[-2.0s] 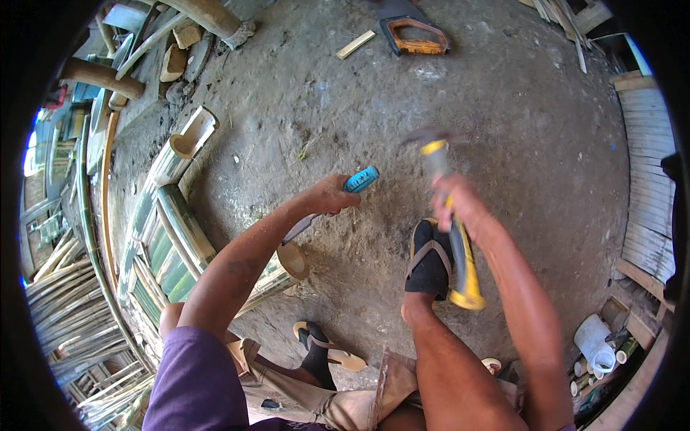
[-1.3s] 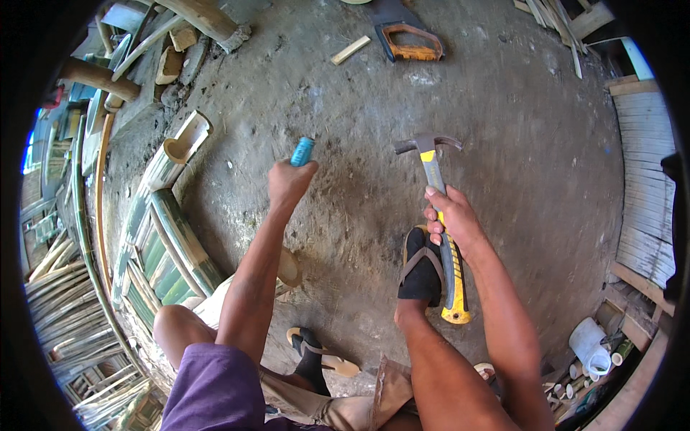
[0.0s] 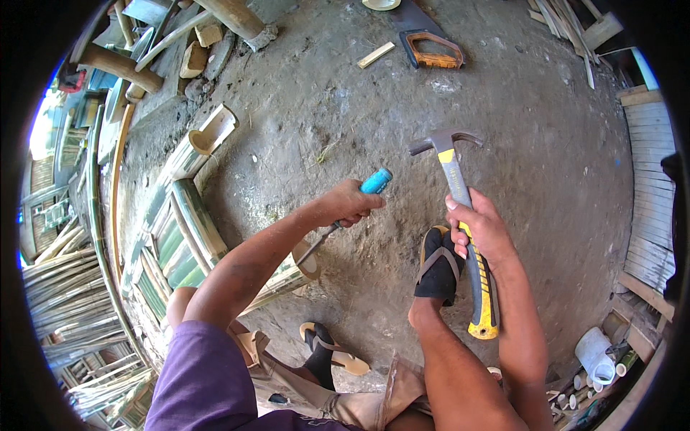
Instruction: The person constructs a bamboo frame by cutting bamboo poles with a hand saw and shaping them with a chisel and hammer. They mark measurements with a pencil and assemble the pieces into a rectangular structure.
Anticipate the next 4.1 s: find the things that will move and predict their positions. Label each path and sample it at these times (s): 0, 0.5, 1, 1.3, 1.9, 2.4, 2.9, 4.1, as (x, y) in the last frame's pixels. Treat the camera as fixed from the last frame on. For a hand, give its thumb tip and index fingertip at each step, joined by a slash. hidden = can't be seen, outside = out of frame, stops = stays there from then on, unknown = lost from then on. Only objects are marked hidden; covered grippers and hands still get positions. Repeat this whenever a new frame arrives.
claw hammer with yellow and grey handle: (465, 213) (459, 228) (468, 235) (481, 232) (503, 226) (459, 228) (451, 228) hidden
chisel with blue handle: (348, 211) (353, 217) (356, 221) (357, 222) (356, 228) (280, 147) (349, 189) (345, 196)
left hand: (383, 203)/(367, 206) (385, 213)/(370, 215) (386, 222)/(372, 223) (388, 226)/(374, 227) (387, 232)/(375, 231) (310, 127)/(297, 137) (380, 188)/(368, 186) (375, 193)/(363, 191)
right hand: (448, 203)/(450, 204) (445, 227)/(449, 230) (458, 223)/(463, 225) (470, 222)/(476, 218) (474, 226)/(480, 219) (443, 233)/(448, 227) (439, 234)/(447, 231) unknown

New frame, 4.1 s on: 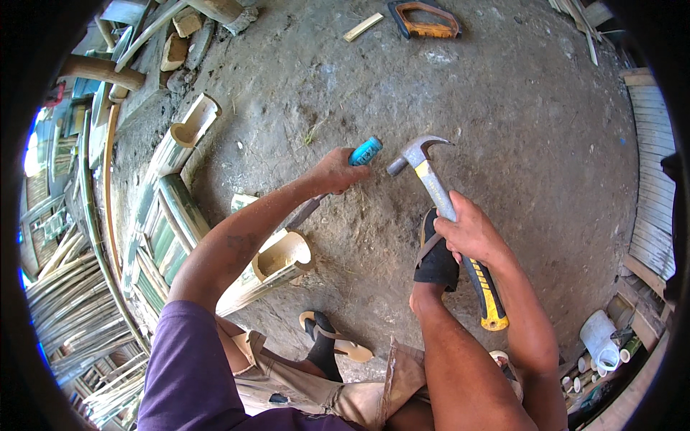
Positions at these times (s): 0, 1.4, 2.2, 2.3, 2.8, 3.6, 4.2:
claw hammer with yellow and grey handle: hidden (465, 210) (458, 203) (479, 181) (440, 199) (272, 181) (199, 225)
chisel with blue handle: (337, 178) (342, 181) (340, 189) (332, 181) (274, 204) (211, 230) (220, 262)
left hand: (369, 173)/(357, 171) (371, 181)/(362, 180) (367, 185)/(357, 183) (362, 177)/(352, 178) (294, 191)/(287, 196) (203, 203)/(207, 213) (211, 238)/(215, 243)

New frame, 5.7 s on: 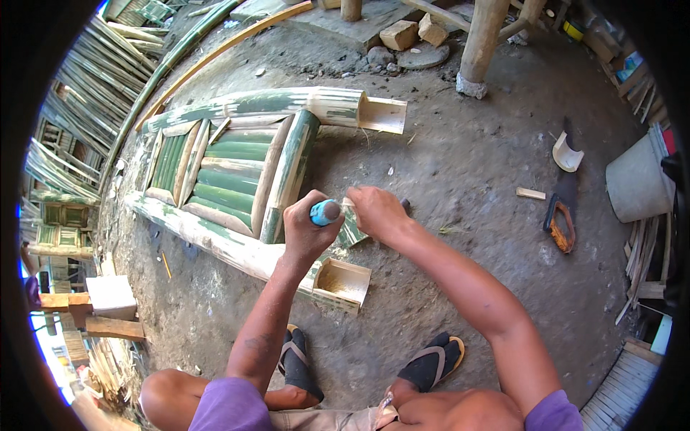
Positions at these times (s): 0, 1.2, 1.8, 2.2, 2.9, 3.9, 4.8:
claw hammer with yellow and grey handle: (403, 206) (428, 263) (496, 340) (464, 359) (459, 364) (460, 373) (450, 374)
chisel with blue handle: (320, 226) (392, 220) (434, 271) (435, 290) (427, 298) (427, 309) (422, 314)
wide green bamboo offcut: (350, 228) (509, 215) stops
narrow bamboo sliver: (348, 201) (539, 210) stops
left hand: (341, 211)/(328, 207) (423, 193)/(405, 197) (472, 260)/(456, 269) (458, 304)/(444, 297) (443, 314)/(435, 306) (438, 325)/(433, 317) (433, 330)/(423, 324)
right hand: (356, 220)/(355, 208) (413, 262)/(424, 242) (491, 333)/(496, 326) (462, 354)/(462, 349) (457, 361)/(457, 356) (462, 366)/(467, 362) (456, 367)/(459, 364)

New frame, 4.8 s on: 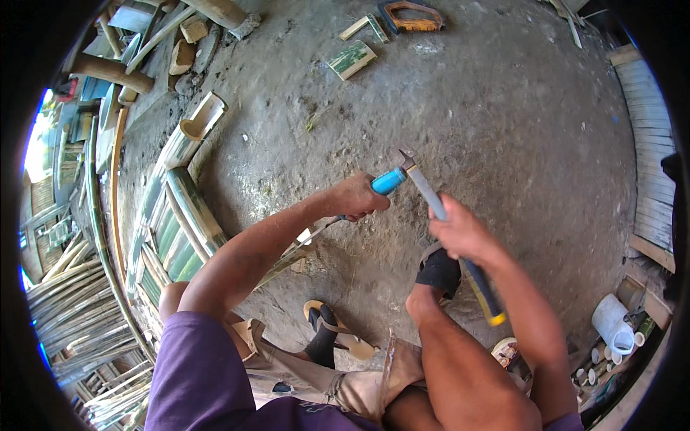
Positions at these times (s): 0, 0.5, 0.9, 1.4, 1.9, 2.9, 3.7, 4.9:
claw hammer with yellow and grey handle: (447, 224) (466, 216) (452, 222) (430, 230) (396, 238) (351, 256) (298, 228) (152, 169)
chisel with blue handle: (359, 200) (355, 207) (335, 198) (318, 184) (301, 156) (205, 226) (200, 222) (214, 231)
left hand: (384, 204)/(371, 207) (381, 213)/(366, 214) (359, 193)/(347, 197) (344, 176)/(334, 184) (326, 149)/(314, 153) (193, 202)/(197, 209) (197, 203)/(197, 206) (214, 212)/(216, 223)
right hand: (441, 214)/(441, 208) (447, 214)/(449, 205) (439, 229)/(442, 220) (419, 233)/(424, 221) (390, 251)/(393, 240) (349, 262)/(346, 246) (302, 246)/(291, 221) (158, 180)/(120, 176)

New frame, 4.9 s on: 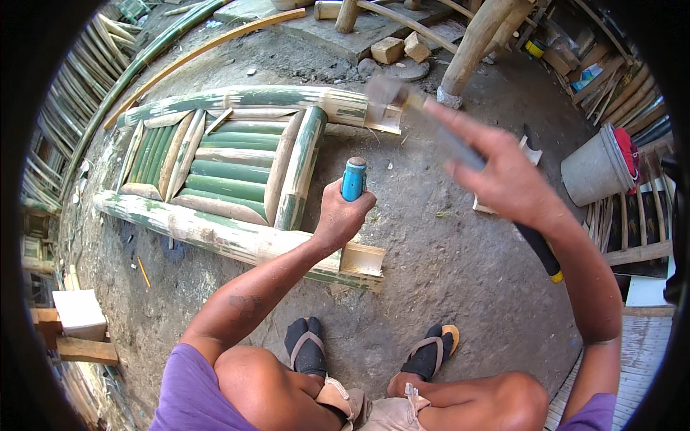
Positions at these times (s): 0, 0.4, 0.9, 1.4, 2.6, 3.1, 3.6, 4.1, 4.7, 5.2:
claw hammer with yellow and grey handle: (480, 167) (463, 172) (499, 125) (473, 150) (481, 161) (405, 249) (408, 250) (413, 249) (457, 249) (458, 234)
chisel with blue handle: (348, 207) (348, 210) (348, 214) (344, 223) (339, 235) (340, 238) (339, 238) (341, 238) (356, 197) (352, 206)
left hand: (370, 197)/(359, 204) (369, 201)/(359, 207) (368, 205)/(358, 210) (365, 217)/(356, 219) (362, 232)/(353, 233) (363, 235)/(356, 234) (361, 234)/(355, 233) (363, 234)/(357, 229) (379, 184)/(371, 189) (377, 192)/(367, 204)
right hand: (456, 165)/(431, 107) (455, 175)/(428, 112) (473, 150)/(462, 75) (446, 193)/(435, 101) (447, 227)/(438, 130) (430, 258)/(386, 183) (422, 266)/(382, 200) (428, 270)/(398, 202) (447, 268)/(447, 198) (447, 252)/(449, 180)

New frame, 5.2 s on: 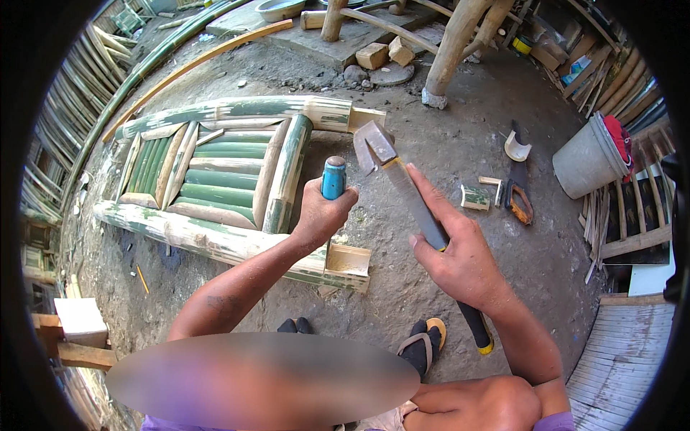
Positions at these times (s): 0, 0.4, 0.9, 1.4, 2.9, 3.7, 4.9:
claw hammer with yellow and grey handle: (429, 224) (428, 227) (381, 234) (379, 218) (370, 258) (380, 247) (386, 268)
chisel with blue handle: (331, 205) (329, 219) (322, 232) (321, 235) (322, 248) (328, 246) (335, 256)
left hand: (355, 191)/(346, 203) (353, 206)/(342, 221) (349, 223)/(339, 228) (346, 230)/(337, 236) (347, 242)/(338, 248) (348, 242)/(338, 246) (357, 249)/(346, 253)
right hand: (419, 242)/(417, 171) (417, 246)/(414, 171) (407, 254)/(358, 191) (399, 249)/(335, 167) (394, 258)/(342, 177) (399, 263)/(351, 201) (411, 278)/(379, 212)

